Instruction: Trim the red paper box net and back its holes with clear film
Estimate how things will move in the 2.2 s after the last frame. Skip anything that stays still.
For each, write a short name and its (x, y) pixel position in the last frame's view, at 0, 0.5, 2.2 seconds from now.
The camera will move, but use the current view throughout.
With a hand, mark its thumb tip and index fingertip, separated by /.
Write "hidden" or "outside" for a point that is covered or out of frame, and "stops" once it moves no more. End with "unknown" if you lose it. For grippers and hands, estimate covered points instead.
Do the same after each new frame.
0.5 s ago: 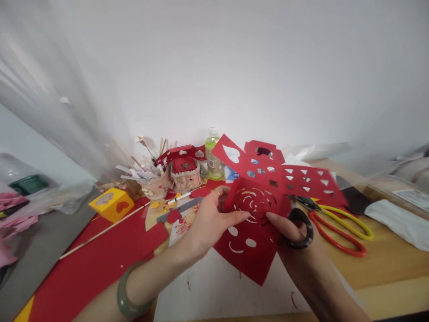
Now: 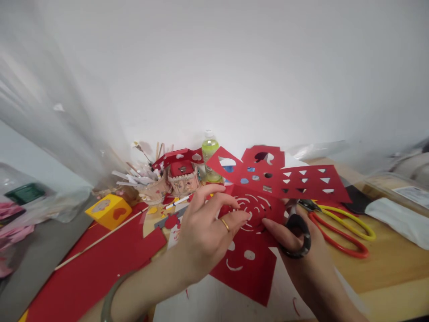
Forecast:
left hand: (238, 212)/(248, 214) (246, 219)/(250, 221) (225, 210)/(235, 215)

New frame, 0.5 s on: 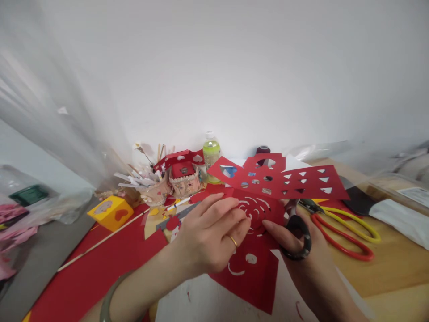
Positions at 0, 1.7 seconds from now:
left hand: (247, 220)/(250, 222) (226, 211)/(235, 216)

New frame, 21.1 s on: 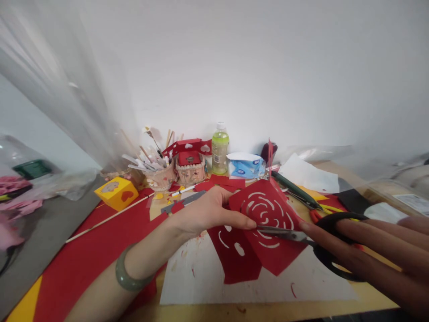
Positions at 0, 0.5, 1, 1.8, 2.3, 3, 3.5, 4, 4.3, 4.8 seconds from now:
red paper box net with cut-outs: (265, 207) (264, 207) (256, 162) (259, 176) (247, 179) (221, 158) (226, 161) (237, 172) (245, 166) (247, 175)
black-handled scissors: hidden hidden (381, 213) (296, 204) (282, 196) (273, 199) (273, 204) stops
left hand: (261, 228)/(256, 220) (260, 226)/(254, 222) (253, 192)/(252, 186) (261, 199)/(256, 195) (242, 184)/(240, 183) (218, 167)/(231, 159) (222, 171)/(231, 163) (236, 184)/(234, 177) (240, 195)/(241, 188) (240, 193)/(241, 182)

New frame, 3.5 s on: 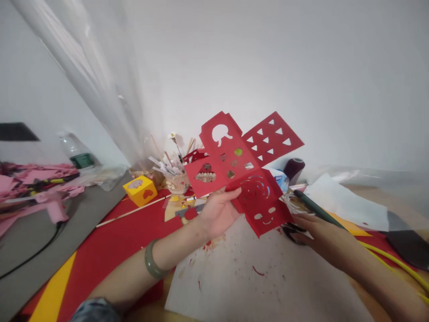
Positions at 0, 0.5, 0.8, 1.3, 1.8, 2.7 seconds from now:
red paper box net with cut-outs: (244, 175) (254, 189) (263, 182) (265, 192) (252, 206) (251, 210)
left hand: (239, 185)/(249, 179) (252, 201)/(250, 193) (255, 213)/(257, 206) (256, 211)/(257, 199) (240, 193)/(236, 178) (239, 196)/(239, 184)
right hand: (294, 229)/(284, 220) (273, 198)/(268, 194) (281, 195)/(282, 193) (276, 203)/(269, 199) (300, 189)/(280, 189) (282, 201)/(275, 199)

